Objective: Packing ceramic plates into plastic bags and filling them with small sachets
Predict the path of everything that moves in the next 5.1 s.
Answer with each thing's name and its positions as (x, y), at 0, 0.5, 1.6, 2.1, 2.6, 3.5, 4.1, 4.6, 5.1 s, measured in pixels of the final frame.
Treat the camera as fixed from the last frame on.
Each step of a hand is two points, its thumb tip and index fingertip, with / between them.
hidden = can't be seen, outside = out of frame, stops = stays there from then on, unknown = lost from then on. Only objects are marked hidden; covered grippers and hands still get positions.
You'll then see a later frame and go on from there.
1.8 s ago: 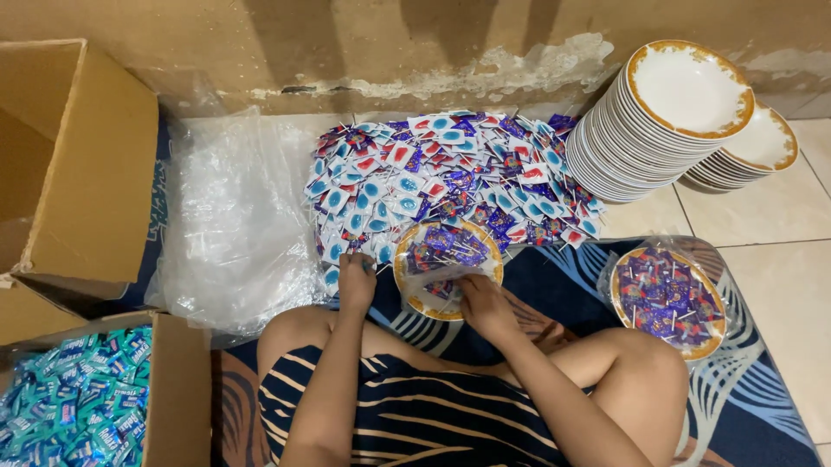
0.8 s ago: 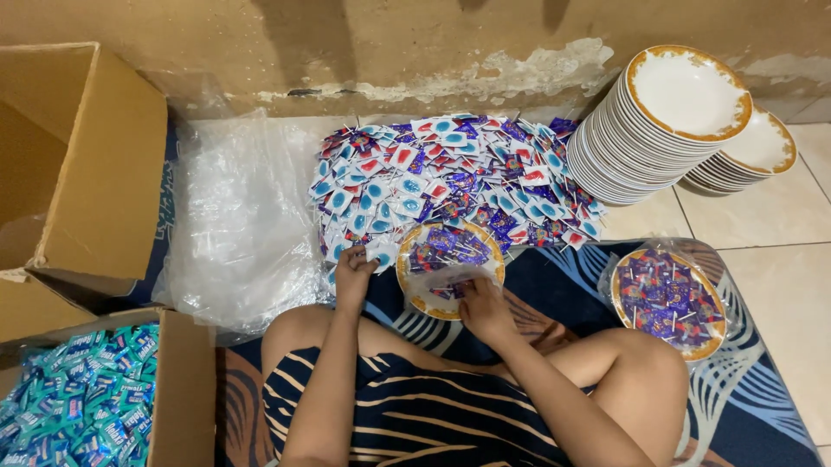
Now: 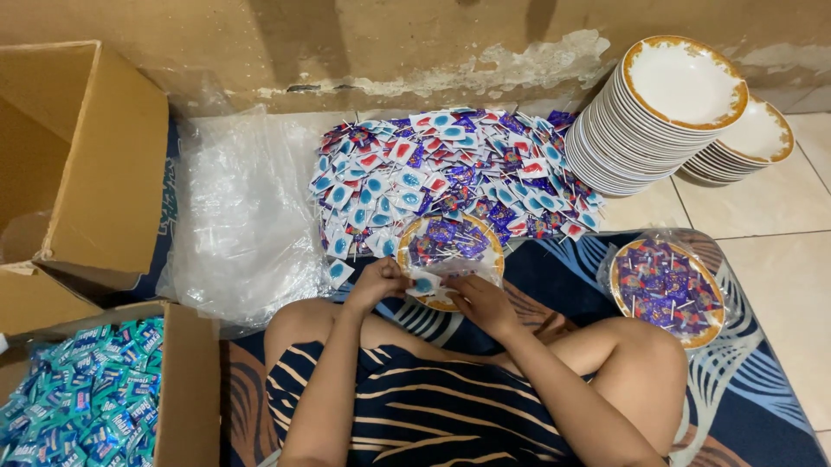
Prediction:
purple candy sachet: hidden hidden hidden (378, 262) (425, 298) hidden hidden hidden hidden
white and blue candy sachet: hidden hidden hidden hidden hidden hidden (390, 256) (424, 284) hidden
left hand: (412, 283)/(398, 276) (369, 262)/(363, 254) (383, 272)/(386, 266) (376, 257)/(380, 252) (419, 291)/(421, 286) (374, 280)/(376, 262) (390, 261)/(375, 243) (413, 280)/(413, 276) (371, 258)/(362, 251)
right hand: (450, 294)/(446, 283) (458, 301)/(464, 300) (453, 291)/(451, 284) (464, 285)/(463, 275) (449, 305)/(447, 300) (432, 305)/(438, 282) (449, 299)/(451, 295) (441, 299)/(439, 291) (460, 296)/(459, 282)

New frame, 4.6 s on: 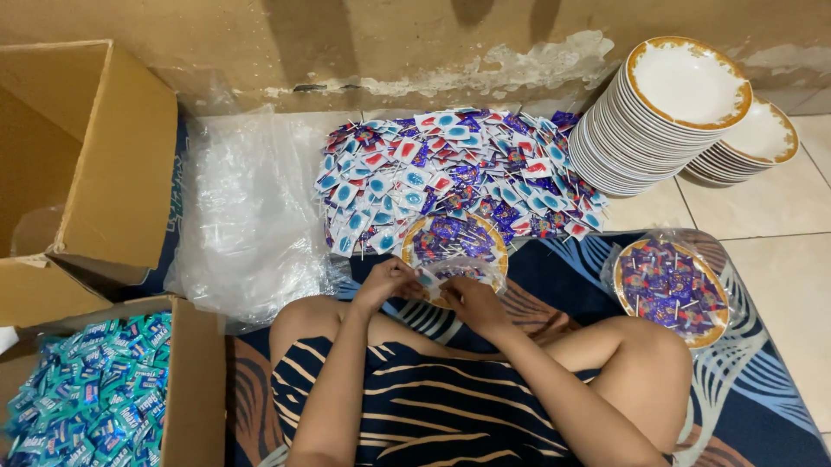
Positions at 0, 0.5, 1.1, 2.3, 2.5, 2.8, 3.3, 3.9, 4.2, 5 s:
left hand: (416, 277)/(416, 273) (374, 256)/(366, 249) (374, 265)/(366, 244) (376, 262)/(366, 249) (378, 275)/(362, 252) (372, 273)/(372, 259) (387, 263)/(390, 254) (405, 269)/(409, 263) (375, 272)/(366, 256) (383, 276)/(378, 260)
right hand: (443, 296)/(442, 288) (462, 294)/(461, 280) (435, 312)/(437, 281) (460, 307)/(460, 287) (452, 315)/(457, 289) (449, 314)/(455, 288) (466, 291)/(462, 282) (477, 291)/(476, 273) (464, 309)/(467, 285) (464, 297)/(468, 283)

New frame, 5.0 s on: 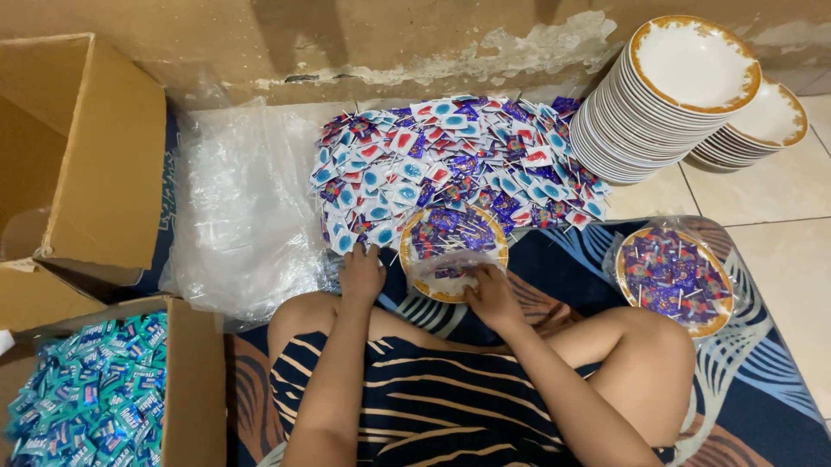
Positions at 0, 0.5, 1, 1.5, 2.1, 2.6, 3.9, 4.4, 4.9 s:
purple candy sachet: (362, 243) (381, 246) (429, 297) hidden hidden hidden hidden hidden hidden
purple candy sachet: hidden hidden hidden hidden hidden hidden hidden (366, 253) (432, 289)
left hand: (382, 269)/(376, 253) (380, 250)/(368, 240) (425, 292)/(421, 278) (386, 256)/(387, 241) (379, 262)/(387, 249) (377, 247)/(372, 244) (371, 268)/(376, 257) (374, 251)/(364, 245) (419, 290)/(430, 274)
right hand: (465, 289)/(469, 275) (474, 281)/(469, 273) (446, 303)/(438, 289) (456, 290)/(454, 282) (417, 298)/(419, 277) (460, 285)/(453, 277) (440, 303)/(439, 282) (460, 280)/(457, 275) (447, 301)/(437, 290)

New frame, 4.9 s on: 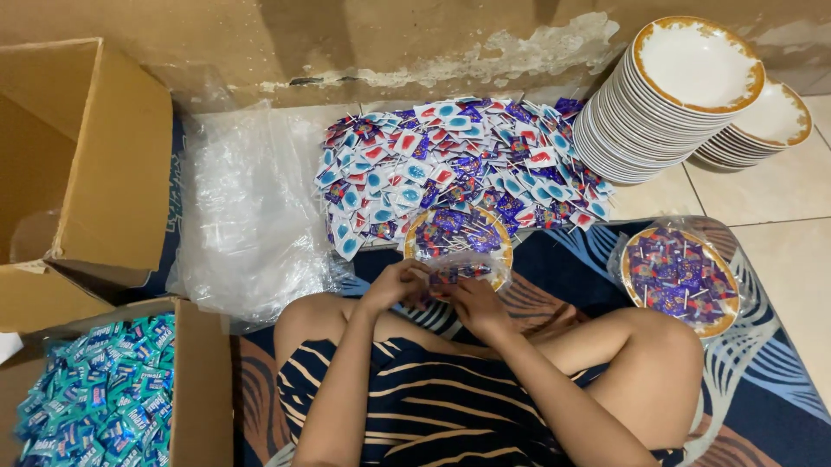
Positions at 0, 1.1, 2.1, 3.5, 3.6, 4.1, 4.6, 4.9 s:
left hand: (424, 288)/(434, 273) (407, 257)/(404, 245) (395, 239)/(395, 226) (405, 261)/(406, 257) (391, 265)/(389, 255) (384, 266)/(384, 259) (436, 292)/(437, 278) (431, 290)/(435, 279)
right hand: (451, 300)/(442, 288) (461, 282)/(458, 270) (455, 304)/(457, 281) (473, 290)/(472, 275) (466, 297)/(467, 276) (460, 304)/(469, 278) (454, 290)/(457, 264) (450, 290)/(452, 280)

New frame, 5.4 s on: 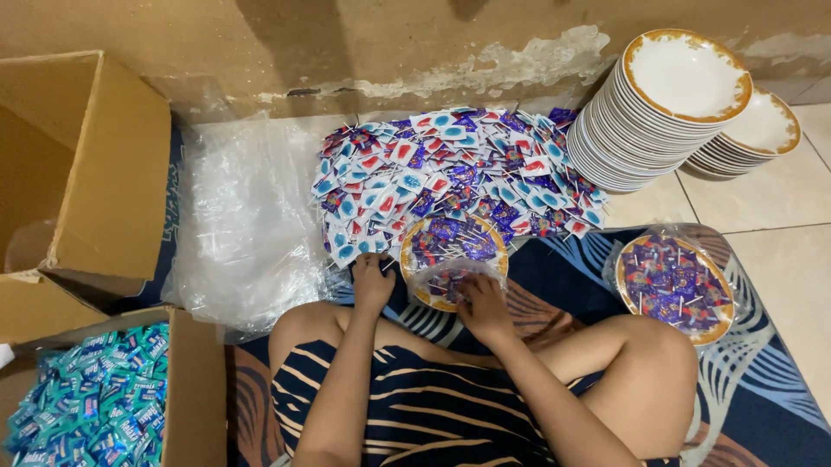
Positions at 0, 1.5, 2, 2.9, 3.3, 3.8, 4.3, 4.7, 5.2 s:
left hand: (392, 270)/(386, 260) (386, 273)/(386, 264) (384, 280)/(380, 256) (417, 284)/(425, 272) (394, 273)/(387, 269) (384, 277)/(366, 262) (409, 272)/(414, 259) (413, 279)/(410, 273) (422, 288)/(420, 283)
right hand: (457, 303)/(460, 293) (452, 313)/(454, 293) (435, 322)/(437, 295) (456, 308)/(450, 299) (468, 298)/(464, 284) (463, 294)/(471, 282) (456, 298)/(451, 273) (459, 300)/(459, 286) (447, 291)/(448, 285)

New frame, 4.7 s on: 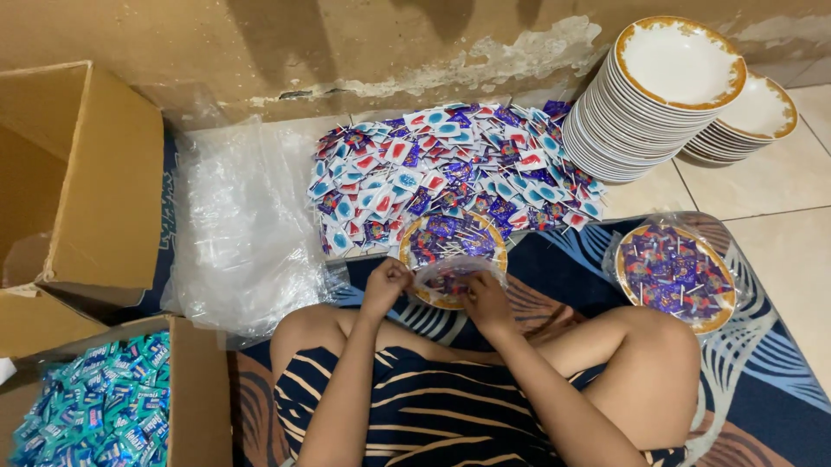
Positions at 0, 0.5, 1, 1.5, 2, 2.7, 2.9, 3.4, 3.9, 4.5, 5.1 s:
left hand: (412, 277)/(409, 271) (422, 286)/(419, 280) (416, 277)/(412, 278) (417, 279)/(412, 279) (417, 302)/(415, 286) (412, 295)/(409, 293) (422, 301)/(413, 290) (416, 288)/(408, 279) (408, 294)/(406, 288) (404, 287)/(408, 280) (415, 264)/(398, 252)
right hand: (459, 296)/(459, 282) (447, 287)/(447, 282) (416, 309)/(423, 282) (412, 312)/(425, 290) (486, 280)/(483, 268) (497, 286)/(501, 276) (497, 294)/(502, 285) (494, 279)/(492, 281) (492, 283)/(501, 277) (495, 276)/(496, 269) (519, 265)/(516, 250)

